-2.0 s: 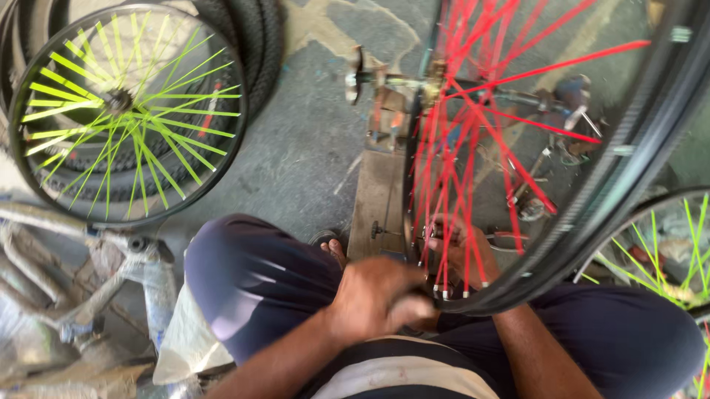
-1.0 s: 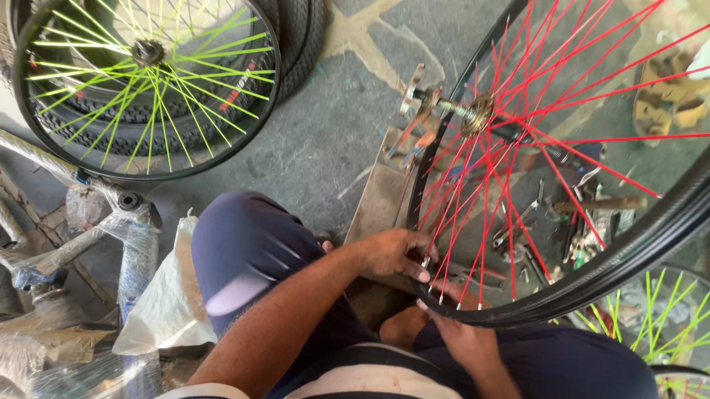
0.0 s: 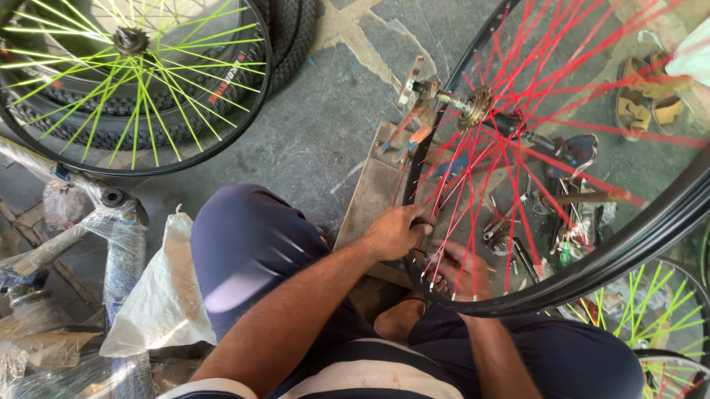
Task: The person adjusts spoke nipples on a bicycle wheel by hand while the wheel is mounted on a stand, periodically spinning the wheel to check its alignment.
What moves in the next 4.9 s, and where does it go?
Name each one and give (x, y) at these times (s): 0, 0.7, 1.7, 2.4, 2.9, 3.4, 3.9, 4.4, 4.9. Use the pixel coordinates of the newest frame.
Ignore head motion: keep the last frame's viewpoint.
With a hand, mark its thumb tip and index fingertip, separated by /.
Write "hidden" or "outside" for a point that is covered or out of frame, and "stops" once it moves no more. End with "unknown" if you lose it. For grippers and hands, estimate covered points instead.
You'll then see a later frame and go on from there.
black bicycle wheel with red spokes: (532, 150) (528, 144) (525, 148) (528, 149) (529, 148) (528, 151) (528, 148) (529, 149) (548, 148)
small round metal spoke wrench: (429, 264) (423, 251) (437, 255) (429, 260) (440, 278) (429, 263) (417, 250) (418, 252) hidden
left hand: (427, 230)/(428, 222) (427, 266)/(428, 253) (438, 228)/(433, 191) (436, 224)/(431, 185) (446, 225)/(434, 203) (440, 222)/(432, 200) (443, 224)/(432, 202) (442, 222)/(429, 198) (470, 261)/(467, 248)
right hand: (435, 261)/(433, 244) (440, 267)/(441, 257) (440, 258)/(440, 242) (422, 262)/(428, 254) (452, 284)/(434, 262) (436, 264)/(428, 249) (425, 255)/(421, 243) (419, 253)/(414, 243) (421, 244)/(423, 225)

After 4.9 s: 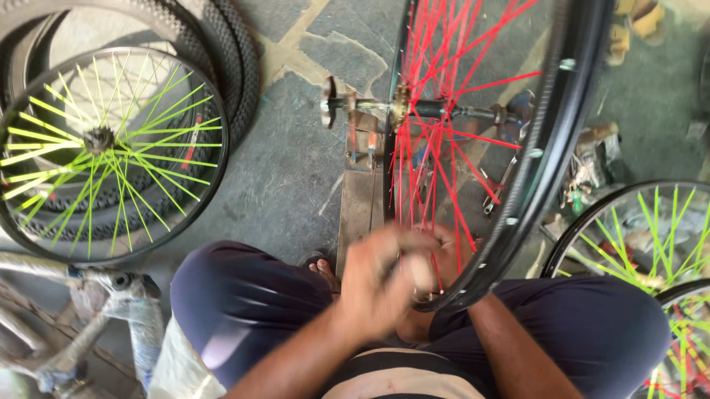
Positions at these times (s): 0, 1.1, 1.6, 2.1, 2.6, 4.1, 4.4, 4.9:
black bicycle wheel with red spokes: (483, 127) (485, 140) (485, 141) (476, 135) (472, 130) (482, 140) (485, 143) (481, 135)
small round metal spoke wrench: hidden (425, 232) (424, 234) (428, 236) (434, 233) (423, 233) (419, 235) (408, 246)
left hand: (426, 263)/(426, 249) (397, 307)/(399, 280) (386, 298)/(389, 278) (359, 237)/(359, 233) (362, 241)/(364, 222) (399, 306)/(397, 277) (396, 305)/(397, 277) (406, 321)/(406, 288)
right hand: (416, 245)/(414, 225) (429, 231)/(425, 217) (426, 233)/(423, 217) (432, 234)/(427, 217) (435, 237)/(429, 219) (425, 233)/(421, 215) (423, 233)/(417, 216) (412, 245)/(409, 230)

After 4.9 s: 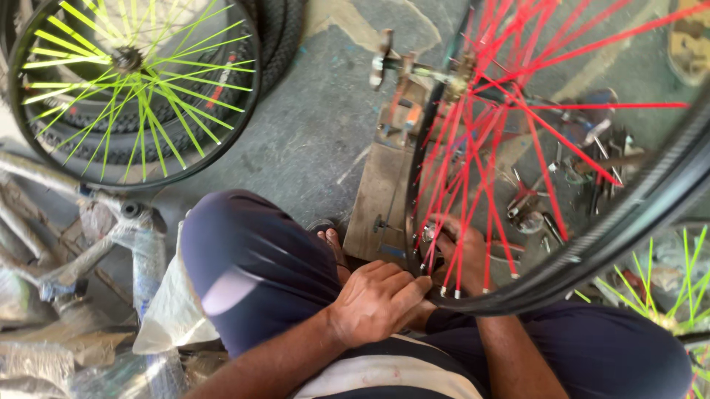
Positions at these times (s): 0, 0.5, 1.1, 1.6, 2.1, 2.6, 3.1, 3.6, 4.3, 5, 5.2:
black bicycle wheel with red spokes: (538, 127) (543, 120) (543, 125) (543, 124) (545, 122) (549, 119) (547, 114) (549, 118) (549, 113) stops
small round metal spoke wrench: (428, 233) (427, 231) (428, 234) (431, 230) (429, 232) (435, 252) (446, 230) (438, 235) (438, 242) (438, 229) (437, 236)
left hand: (421, 307)/(426, 275) (447, 187)/(436, 161) (450, 196)/(438, 162) (450, 196)/(443, 160) (448, 196)/(443, 159) (437, 196)/(440, 191) (443, 207)/(447, 191) (439, 218)/(444, 204) (443, 249)/(432, 218) (438, 209)/(440, 197) (441, 215)/(445, 201)
right hand: (433, 233)/(432, 217) (433, 234)/(435, 218) (426, 236)/(429, 225) (435, 232)/(434, 225) (424, 237)/(425, 215) (442, 252)/(435, 239) (450, 233)/(451, 221) (438, 237)/(443, 230) (428, 276)/(440, 260) (437, 229)/(436, 215) (440, 237)/(438, 226)

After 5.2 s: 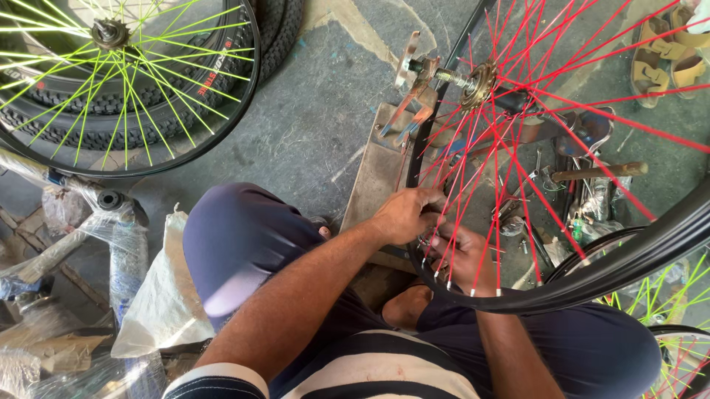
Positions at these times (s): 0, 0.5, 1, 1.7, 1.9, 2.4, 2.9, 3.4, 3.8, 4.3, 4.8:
black bicycle wheel with red spokes: (538, 127) (537, 126) (540, 133) (569, 131) (554, 130) (543, 134) (541, 135) (541, 139) (542, 144) (538, 147) (525, 150)
small round metal spoke wrench: (428, 238) (430, 235) (430, 266) (455, 270) (453, 264) (441, 247) (427, 230) (418, 229) stops
left hand: (438, 219)/(442, 205) (437, 243)/(433, 221) (435, 258)/(432, 237) (455, 276)/(461, 269) (452, 274)/(464, 266) (447, 207)/(433, 164) (441, 208)/(434, 171) (440, 208)/(430, 171) (439, 208)/(429, 171) (439, 209)/(429, 172) (433, 207)/(423, 171)
right hand: (432, 240)/(429, 229) (436, 251)/(434, 236) (431, 297)/(437, 284) (453, 309)/(460, 293) (460, 302)/(465, 280) (441, 257)/(441, 237) (423, 237)/(427, 210) (412, 237)/(415, 221) (425, 231)/(422, 222) (411, 234)/(417, 216) (404, 232)/(414, 216)

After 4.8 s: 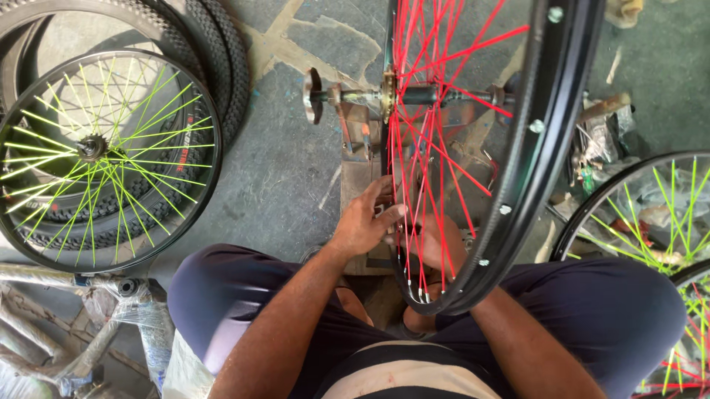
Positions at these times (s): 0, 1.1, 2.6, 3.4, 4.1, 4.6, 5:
black bicycle wheel with red spokes: (477, 127) (476, 129) (480, 126) (472, 116) (438, 123) (436, 114) (449, 111)
small round metal spoke wrench: (406, 228) (393, 230) (421, 206) (411, 223) (408, 229) (409, 251) (405, 236)
left hand: (405, 210)/(391, 177) (477, 317)/(456, 275) (410, 318)/(402, 290) (399, 308)/(399, 280) (421, 321)/(411, 296) (419, 321)/(410, 292) (408, 312)/(404, 286)
right hand: (391, 239)/(399, 221) (402, 240)/(388, 221) (413, 218)/(420, 196) (413, 234)/(409, 213) (412, 238)/(402, 219) (418, 251)/(395, 241) (389, 243)/(408, 239)

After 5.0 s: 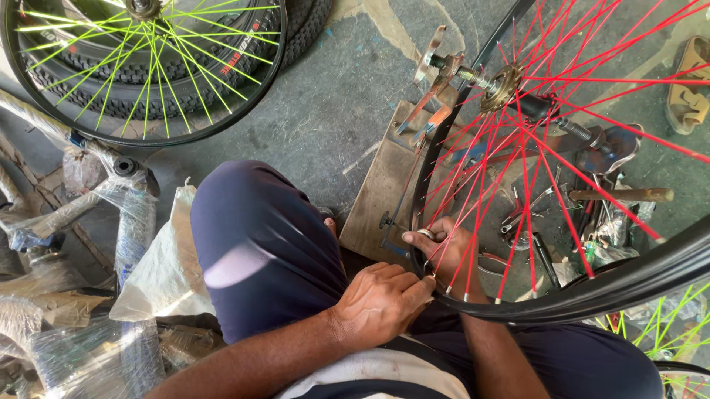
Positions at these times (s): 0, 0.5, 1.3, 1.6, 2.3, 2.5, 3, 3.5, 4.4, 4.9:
black bicycle wheel with red spokes: (555, 133) (559, 137) (563, 143) (564, 146) (552, 156) (557, 159) (580, 159) (562, 156) (553, 143) (559, 142)
small round metal spoke wrench: (426, 235) (427, 243) (417, 233) (428, 230) (416, 225) (416, 229) (453, 219) (457, 240) (439, 251) (448, 246)
left hand: (425, 307)/(433, 282) (436, 314)/(441, 290) (433, 314)/(437, 286) (415, 301)/(423, 280) (405, 287)/(419, 264) (410, 288)/(421, 266) (448, 318)/(454, 289) (412, 289)/(423, 263) (451, 220)/(452, 207) (457, 242)/(463, 232)
right hand: (409, 235)/(427, 239) (416, 238)/(434, 247) (418, 237)/(412, 223) (434, 231)/(435, 215) (417, 238)/(423, 219) (420, 235)/(420, 217) (452, 219)/(460, 208) (456, 243)/(452, 235) (449, 257)/(445, 238) (448, 259)/(457, 259)

